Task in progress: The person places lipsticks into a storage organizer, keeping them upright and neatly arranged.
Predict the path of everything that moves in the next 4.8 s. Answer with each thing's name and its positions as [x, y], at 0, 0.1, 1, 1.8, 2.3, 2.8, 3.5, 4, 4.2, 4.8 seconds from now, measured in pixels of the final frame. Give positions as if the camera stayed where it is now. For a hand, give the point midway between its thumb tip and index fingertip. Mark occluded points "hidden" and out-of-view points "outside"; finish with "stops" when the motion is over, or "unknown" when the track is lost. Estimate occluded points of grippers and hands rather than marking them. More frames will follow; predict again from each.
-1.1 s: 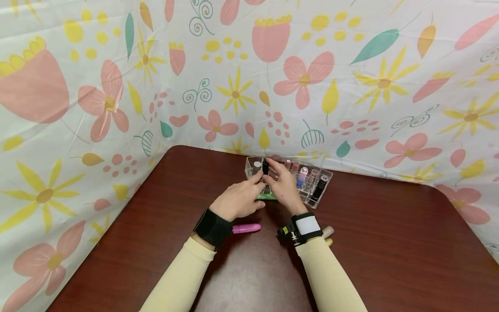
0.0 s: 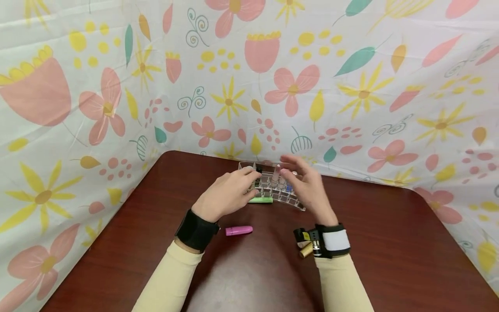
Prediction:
beige lipstick: [313, 233] [313, 233] [313, 233] [313, 233] [311, 237] [308, 235] [306, 234] [303, 230] [302, 230] [299, 224]
left hand: [267, 186] [269, 182] [286, 188] [308, 247] [310, 248] [303, 251] [302, 250] [298, 244] [298, 244] [299, 236]
right hand: [288, 164] [299, 160] [336, 177] [323, 228] [318, 237] [316, 235] [315, 233] [314, 229] [313, 228] [310, 223]

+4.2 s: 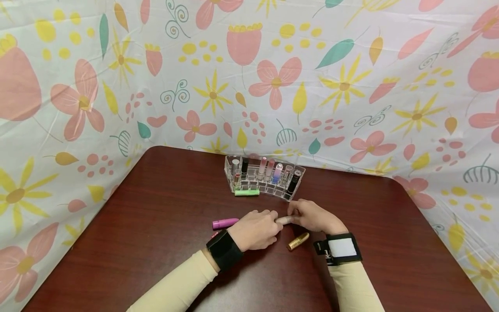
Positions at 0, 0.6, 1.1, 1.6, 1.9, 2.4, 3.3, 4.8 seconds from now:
beige lipstick: [285, 220] [282, 215] [282, 183] [288, 177] stops
left hand: [283, 235] [284, 226] [277, 187] [279, 179] [286, 180] [286, 179] [287, 181] [299, 186]
right hand: [298, 218] [295, 213] [298, 187] [307, 178] [310, 178] [307, 183] [305, 183] [305, 171]

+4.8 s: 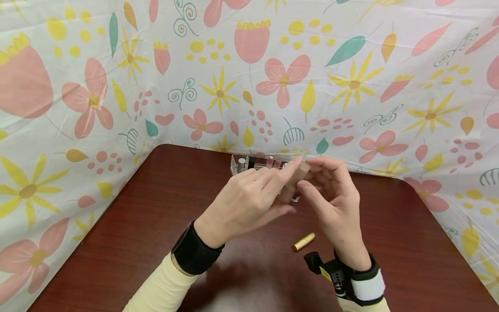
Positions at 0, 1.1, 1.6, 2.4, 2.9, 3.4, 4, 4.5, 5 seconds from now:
beige lipstick: [295, 180] [279, 165] [262, 158] [256, 166] stops
bright pink lipstick: [233, 220] [233, 220] [233, 220] [233, 220] [237, 220] [245, 208] [260, 195] [264, 189] [271, 180]
left hand: [306, 187] [279, 172] [252, 198] [246, 218] [244, 222] [253, 212] [265, 200] [265, 193] [272, 183]
right hand: [313, 172] [287, 157] [269, 151] [264, 160] [265, 157] [280, 163] [268, 200] [278, 196] [287, 190]

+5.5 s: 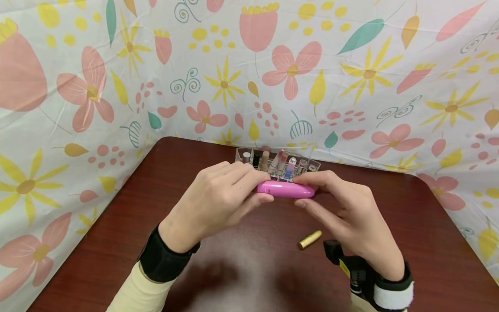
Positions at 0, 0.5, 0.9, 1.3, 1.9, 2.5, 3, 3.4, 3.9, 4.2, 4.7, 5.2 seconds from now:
bright pink lipstick: [285, 190] [285, 191] [282, 188] [288, 193] [286, 185] [276, 182] [272, 172] [267, 171] [262, 174] [261, 173] [256, 174] [255, 175]
left hand: [278, 188] [284, 190] [280, 188] [292, 204] [282, 195] [275, 189] [258, 177] stops
right hand: [302, 192] [304, 194] [295, 185] [297, 170] [292, 164] [279, 170] [277, 165] [274, 166] [272, 169] [269, 168] [266, 170] [266, 172]

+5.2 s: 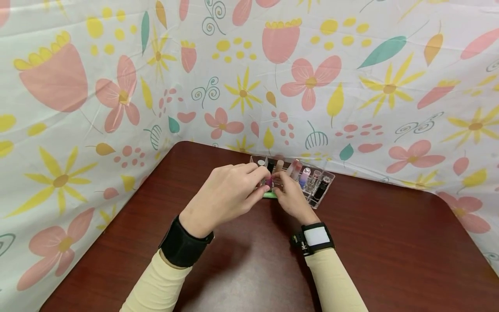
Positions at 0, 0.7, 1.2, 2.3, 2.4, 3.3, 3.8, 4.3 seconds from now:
left hand: [272, 184] [273, 184] [273, 185] [274, 187] [275, 188] [310, 223] [329, 269] [329, 275]
right hand: [280, 180] [281, 179] [280, 179] [336, 181] [343, 185] [335, 223] [335, 253] [342, 255]

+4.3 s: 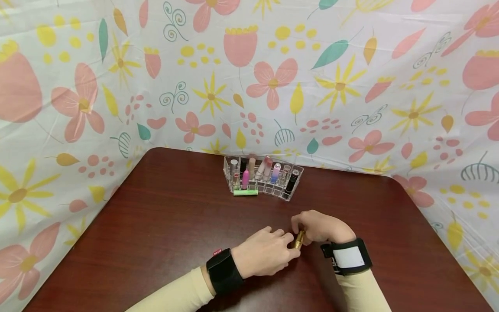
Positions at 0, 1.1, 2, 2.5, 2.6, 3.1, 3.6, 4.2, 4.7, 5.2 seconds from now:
gold lipstick: [299, 240] [285, 232] [268, 192] [269, 193] [270, 194] [274, 196] [277, 189] [264, 182] [261, 179] [256, 183]
left hand: [299, 258] [286, 240] [268, 193] [272, 196] [273, 196] [278, 197] [282, 196] [271, 190] [253, 187] [265, 183]
right hand: [310, 240] [299, 234] [287, 199] [286, 202] [286, 202] [285, 203] [288, 188] [276, 176] [270, 172] [267, 171]

